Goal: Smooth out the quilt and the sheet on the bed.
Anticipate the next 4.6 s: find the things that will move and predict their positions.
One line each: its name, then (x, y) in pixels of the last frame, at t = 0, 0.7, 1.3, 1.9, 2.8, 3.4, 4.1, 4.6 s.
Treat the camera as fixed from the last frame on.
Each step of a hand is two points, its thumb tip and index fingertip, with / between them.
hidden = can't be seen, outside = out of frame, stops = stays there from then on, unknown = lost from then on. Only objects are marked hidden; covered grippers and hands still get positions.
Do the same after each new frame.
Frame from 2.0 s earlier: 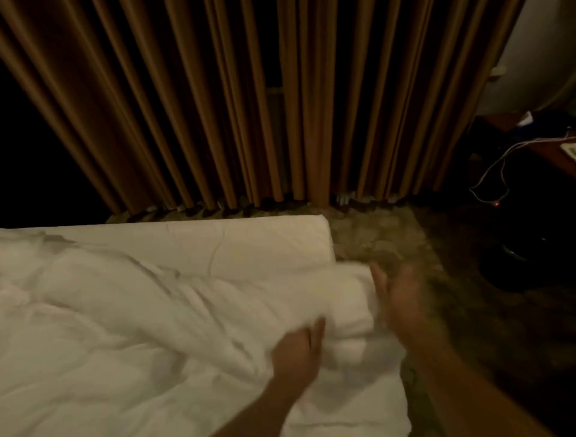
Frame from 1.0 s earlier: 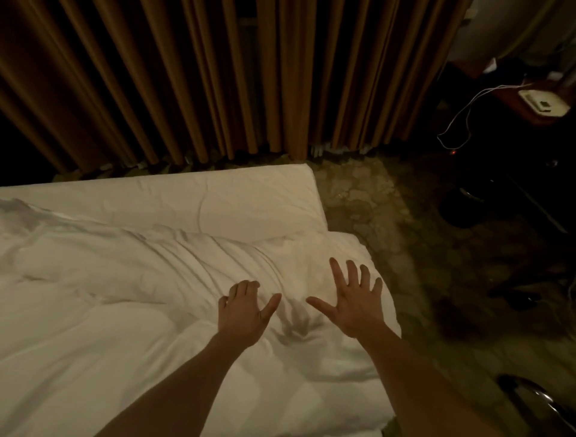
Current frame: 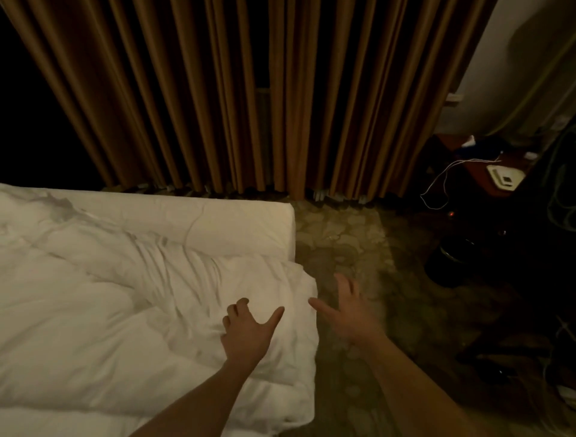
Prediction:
white quilt: (121, 315) (157, 266) (195, 254) (197, 288) (225, 308) (220, 308) (226, 329) (237, 314)
left hand: (284, 304)/(247, 299) (291, 278)/(257, 296) (283, 272)/(290, 317) (270, 291)/(263, 335) (294, 298)/(280, 329) (284, 345)/(277, 395) (307, 421)/outside (307, 331)/(300, 367)
right hand: (309, 295)/(335, 273) (309, 254)/(310, 267) (292, 264)/(294, 272) (272, 264)/(280, 267) (301, 260)/(298, 261) (299, 265)/(285, 268) (305, 290)/(295, 282) (307, 255)/(300, 257)

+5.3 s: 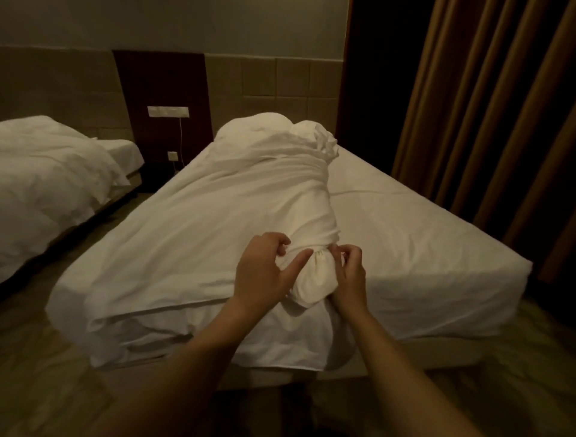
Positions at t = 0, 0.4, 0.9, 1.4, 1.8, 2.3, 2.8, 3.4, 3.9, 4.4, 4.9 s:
white quilt: (243, 212) (241, 222) (247, 213) (254, 214) (251, 215) (254, 197) (257, 196) (271, 192) (283, 197) (287, 208) (289, 205)
left hand: (305, 249)/(286, 244) (299, 243)/(287, 246) (281, 225)/(278, 238) (281, 233)/(276, 256) (286, 229)/(275, 263) (275, 189)/(272, 231) (277, 188)/(269, 226) (287, 191)/(275, 232) (320, 201)/(301, 231) (345, 233)/(319, 252) (342, 204)/(322, 226)
right hand: (333, 247)/(335, 251) (333, 239)/(333, 231) (314, 240)/(320, 216) (306, 253)/(316, 236) (317, 255)/(322, 240) (341, 226)/(337, 226) (331, 236)/(342, 217) (323, 232)/(334, 210) (325, 228)/(330, 212) (334, 228)/(328, 233) (358, 235)/(364, 225)

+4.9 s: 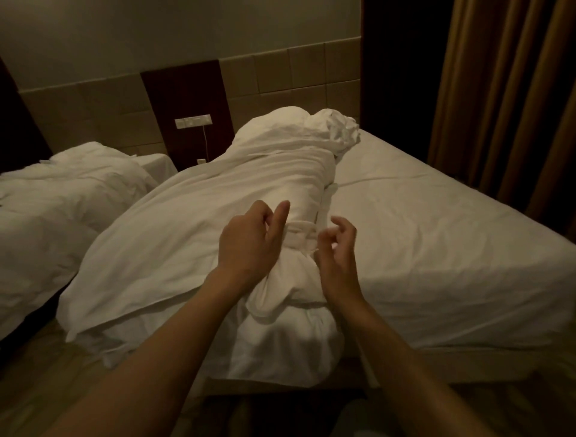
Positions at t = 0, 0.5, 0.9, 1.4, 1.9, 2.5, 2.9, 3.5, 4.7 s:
white quilt: (229, 207) (220, 210) (218, 214) (215, 218) (215, 220) (219, 224) (221, 221) stops
left hand: (286, 200)/(274, 227) (282, 190)/(294, 224) (290, 233)/(290, 236) (278, 229)/(282, 247) (278, 229)/(283, 244) (302, 267)/(293, 276) (319, 274)/(290, 268) (314, 266)/(287, 265) (312, 252)/(290, 269)
right hand: (317, 234)/(328, 221) (286, 243)/(302, 224) (294, 229)/(300, 224) (307, 224)/(303, 230) (302, 250)/(305, 234) (300, 266)/(310, 247) (317, 261)/(316, 250) (320, 260)/(314, 255) (313, 237)/(314, 249)

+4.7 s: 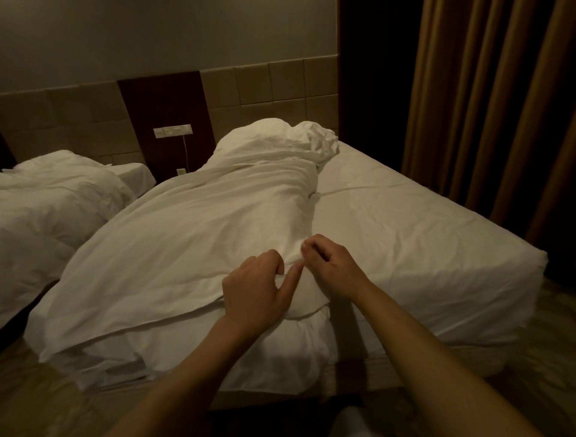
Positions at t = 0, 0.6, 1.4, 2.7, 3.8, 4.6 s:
white quilt: (212, 225) (211, 222) (212, 220) (206, 222) (167, 220) (281, 211)
left hand: (301, 257)/(279, 275) (290, 247)/(251, 257) (275, 227)/(271, 252) (250, 213)/(252, 230) (23, 244)/(48, 259) (281, 222)/(276, 227)
right hand: (300, 244)/(302, 256) (322, 223)/(305, 234) (308, 239)/(310, 236) (322, 217)/(319, 208) (161, 187)/(189, 183) (544, 236)/outside

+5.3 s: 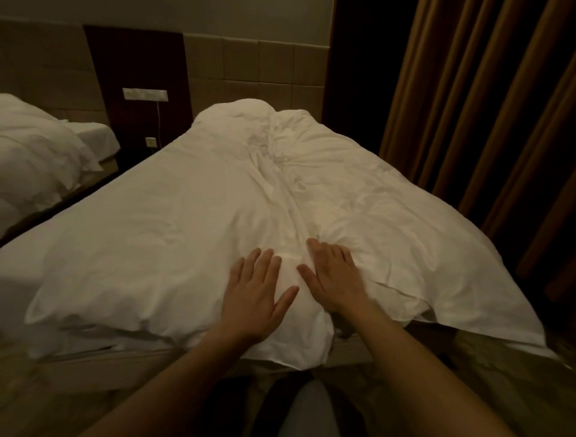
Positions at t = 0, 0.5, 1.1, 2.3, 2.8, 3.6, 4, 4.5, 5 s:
white quilt: (265, 198) (273, 199) (275, 199) (308, 204) (312, 200) (273, 192) (281, 197) (290, 216) (284, 211)
left hand: (292, 282)/(271, 263) (285, 284)/(269, 262) (281, 274)/(268, 268) (395, 275)/(372, 272) (384, 281)/(362, 280) (324, 230)/(316, 250) (359, 258)/(347, 272) (360, 309)/(344, 312) (324, 304)/(314, 288)
right hand: (302, 262)/(314, 242) (317, 272)/(327, 250) (320, 272)/(335, 257) (481, 302)/(514, 304) (505, 273)/(523, 288) (354, 221)/(374, 195) (494, 273)/(531, 275) (404, 298)/(434, 283) (415, 294)/(412, 313)

